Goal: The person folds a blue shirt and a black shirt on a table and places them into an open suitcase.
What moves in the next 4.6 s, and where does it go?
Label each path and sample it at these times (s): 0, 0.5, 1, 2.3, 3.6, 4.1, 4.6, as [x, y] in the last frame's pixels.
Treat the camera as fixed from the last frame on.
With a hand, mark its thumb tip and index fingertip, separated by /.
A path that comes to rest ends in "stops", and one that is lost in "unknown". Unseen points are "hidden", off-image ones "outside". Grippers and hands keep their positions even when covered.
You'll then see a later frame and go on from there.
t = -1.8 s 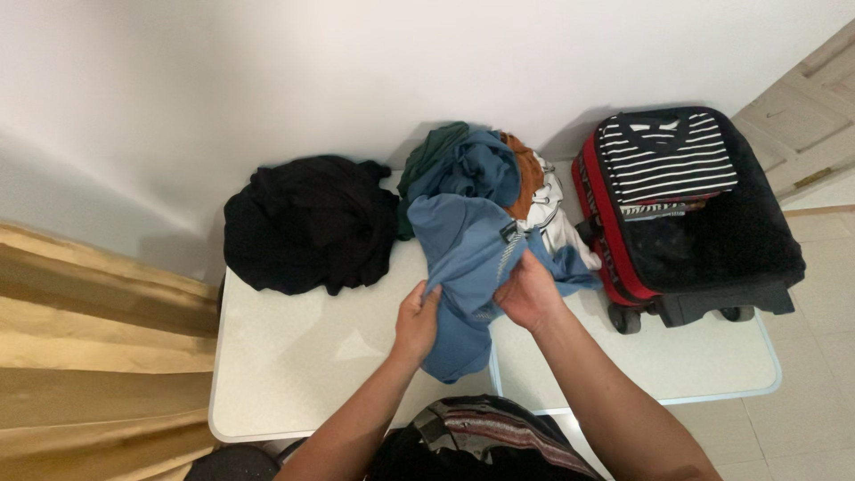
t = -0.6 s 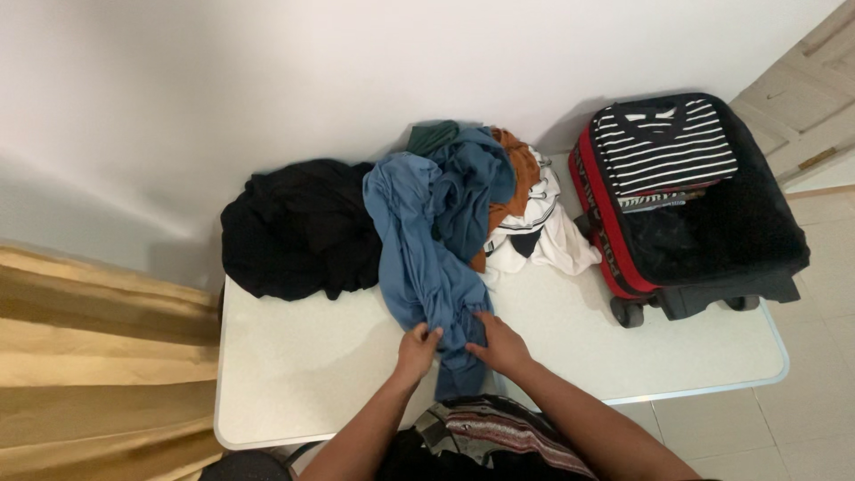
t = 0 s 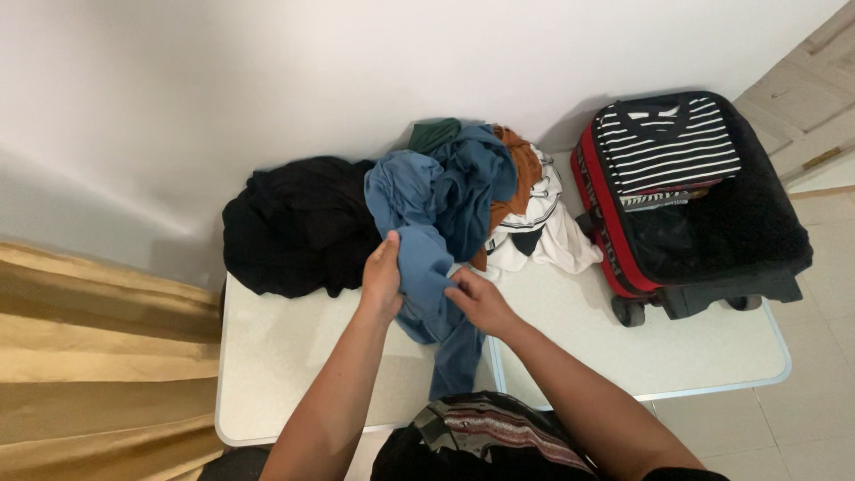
light blue T-shirt: [425, 270] [437, 273] [454, 264] [463, 312] [470, 308] [475, 297] [474, 306]
left hand: [389, 234]/[413, 236] [452, 282]/[455, 273] [371, 262]/[384, 255] [414, 270]/[423, 264] [460, 297]/[451, 284] [460, 230]/[468, 232] [406, 323]/[394, 318]
right hand: [446, 291]/[450, 290] [469, 263]/[472, 283] [571, 241]/[555, 242] [495, 303]/[484, 294] [502, 264]/[478, 268] [471, 303]/[472, 265] [556, 252]/[545, 258]

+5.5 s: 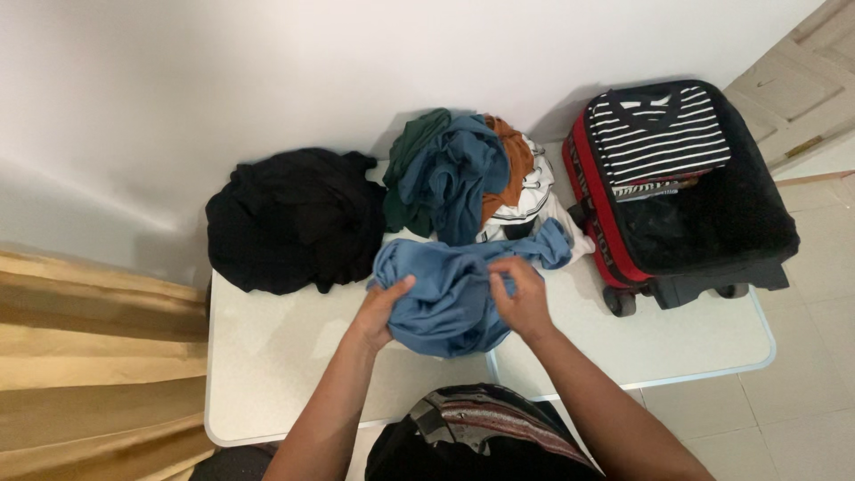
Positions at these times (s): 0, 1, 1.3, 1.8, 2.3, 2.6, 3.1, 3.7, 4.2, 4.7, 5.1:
light blue T-shirt: [454, 294] [458, 304] [443, 295] [454, 298] [452, 298] [451, 305] [450, 304] [452, 302] [444, 286] [450, 309] [439, 304]
left hand: [408, 273]/[420, 271] [402, 278]/[429, 278] [389, 258]/[427, 255] [406, 271]/[428, 272] [417, 283]/[437, 275] [424, 279]/[430, 280] [462, 293]/[457, 285] [462, 298]/[445, 279] [353, 257]/[356, 259] [439, 278]/[448, 263] [338, 256]/[347, 245]
right hand: [495, 276]/[495, 270] [474, 257]/[476, 257] [459, 283]/[471, 271] [479, 263]/[476, 266] [485, 261]/[493, 253] [467, 281]/[478, 278] [488, 248]/[480, 259] [469, 268]/[465, 264] [518, 234]/[518, 234] [468, 270]/[466, 249] [513, 261]/[520, 252]

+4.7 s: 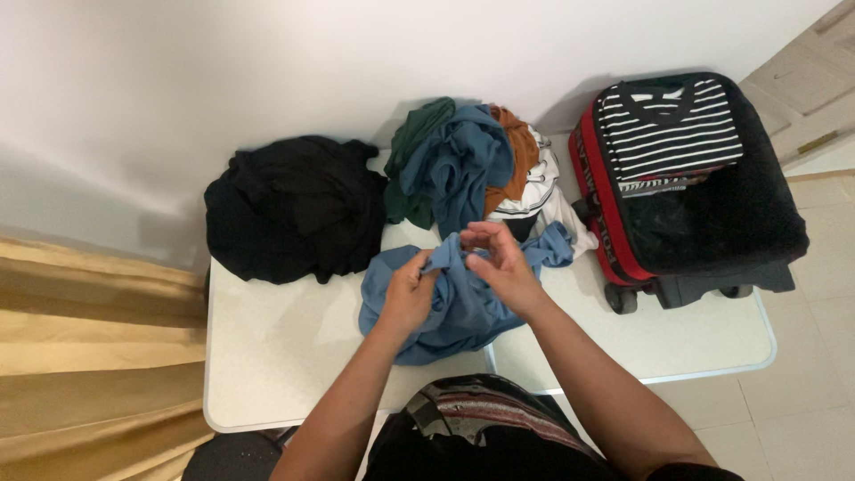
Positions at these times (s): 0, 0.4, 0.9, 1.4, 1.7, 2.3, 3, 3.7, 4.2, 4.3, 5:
light blue T-shirt: [452, 302] [440, 296] [425, 298] [419, 300] [420, 300] [429, 278] [414, 290] [426, 311] [410, 250] [409, 250] [391, 189]
left hand: [441, 270]/[450, 255] [338, 245]/[348, 235] [282, 297]/[284, 288] [458, 270]/[447, 241] [472, 292]/[464, 279] [279, 241]/[293, 245] [198, 298]/[204, 287] [242, 339]/[240, 342] [79, 238]/[104, 244] [78, 237]/[104, 243] outside
right hand: [471, 263]/[469, 241] [516, 253]/[524, 244] [526, 258]/[531, 271] [482, 282]/[483, 283] [510, 324]/[525, 300] [608, 240]/[599, 243] [605, 253]/[598, 262] [594, 272]/[583, 270] [736, 153]/[701, 161] [749, 145]/[709, 154] outside/[777, 16]

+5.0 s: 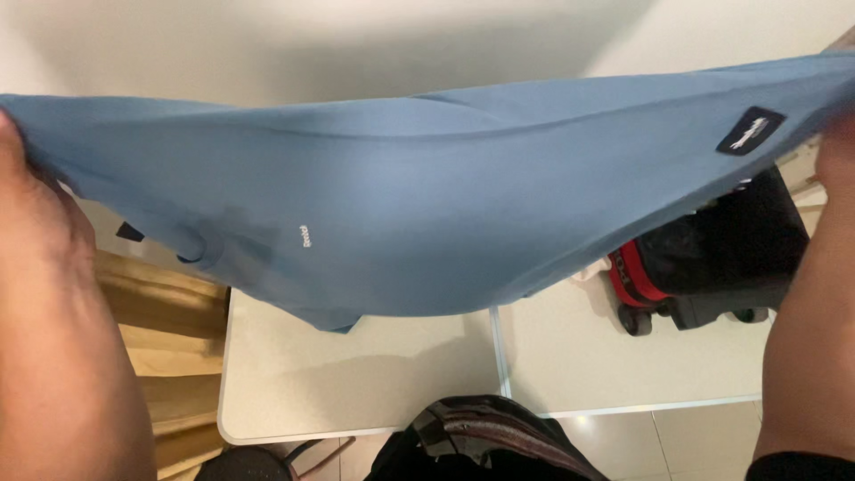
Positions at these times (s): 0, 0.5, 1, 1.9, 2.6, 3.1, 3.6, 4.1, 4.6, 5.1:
light blue T-shirt: [414, 200] [445, 275] [417, 300] [375, 286] [340, 291] [345, 292] [368, 286] [371, 291] [378, 297] [393, 315]
left hand: outside/[17, 91] [219, 321]/[232, 324] [447, 366]/[437, 314] [248, 266]/[254, 263] [88, 280]/[114, 273] [139, 261]/[153, 261] [188, 252]/[200, 248] [218, 249]/[228, 247] [269, 251]/[276, 247] [487, 348]/[473, 312]
right hand: [821, 33]/[765, 62] [667, 273]/[660, 278] [481, 333]/[487, 333] [573, 261]/[579, 248] [593, 256]/[599, 245] [608, 256]/[606, 253] [642, 249]/[648, 245] [620, 254]/[619, 254] [600, 277]/[600, 269] [539, 283]/[534, 279]

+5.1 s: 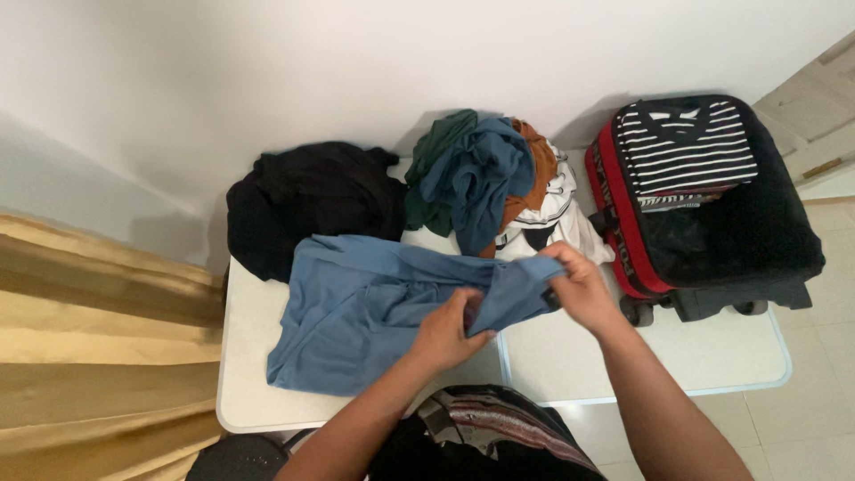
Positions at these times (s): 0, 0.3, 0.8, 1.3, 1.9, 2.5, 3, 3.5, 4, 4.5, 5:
light blue T-shirt: [394, 305] [429, 313] [442, 290] [443, 299] [440, 284] [420, 280] [419, 266] [417, 254] [416, 247] [422, 197] [479, 213]
left hand: [489, 336]/[475, 301] [390, 374]/[389, 358] [339, 325]/[331, 330] [336, 307]/[340, 316] [209, 277]/[228, 277] [229, 265]/[247, 263] [170, 266]/[184, 261] [153, 249]/[170, 246] [131, 229]/[155, 228] [17, 142]/[38, 150] [234, 208]/[227, 190]
right hand: [541, 271]/[536, 267] [629, 277]/[620, 282] [660, 265]/[646, 264] [653, 269]/[632, 272] [681, 248]/[653, 255] [587, 269]/[587, 262] [655, 208]/[635, 210] [684, 188]/[659, 192] [682, 176]/[692, 179] [816, 101]/[784, 92] [804, 137]/[810, 133]

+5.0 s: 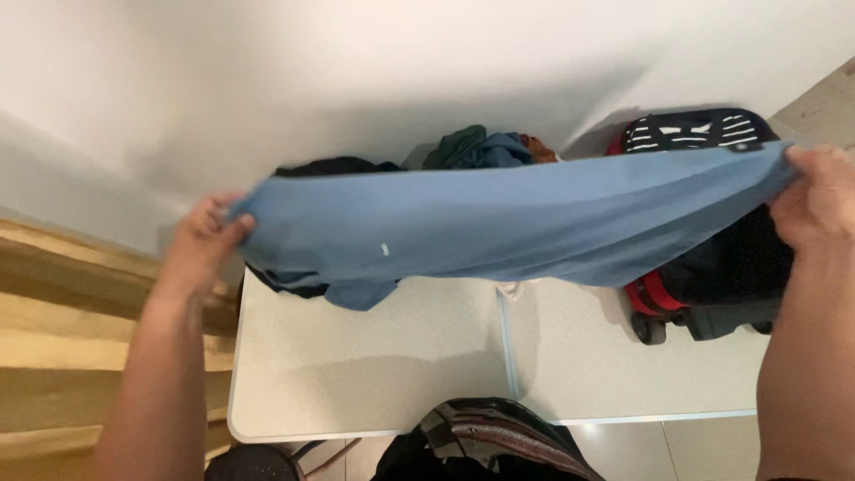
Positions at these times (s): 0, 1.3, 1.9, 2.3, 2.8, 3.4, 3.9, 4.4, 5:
light blue T-shirt: [481, 224] [450, 233] [446, 263] [453, 291] [450, 308] [448, 304] [451, 309] [445, 308] [438, 307]
left hand: [246, 216]/[239, 199] [241, 297]/[239, 285] [267, 355]/[268, 344] [282, 387]/[282, 373] [292, 395]/[286, 386] [291, 396]/[278, 383] [306, 384]/[301, 372] [312, 381]/[304, 376] [329, 384]/[323, 371]
right hand: [796, 155]/[801, 151] [658, 261]/[654, 250] [625, 310]/[626, 297] [629, 348]/[637, 329] [624, 360]/[631, 342] [618, 358]/[628, 346] [618, 345]/[624, 339] [515, 285]/[520, 274] [353, 292]/[354, 277]

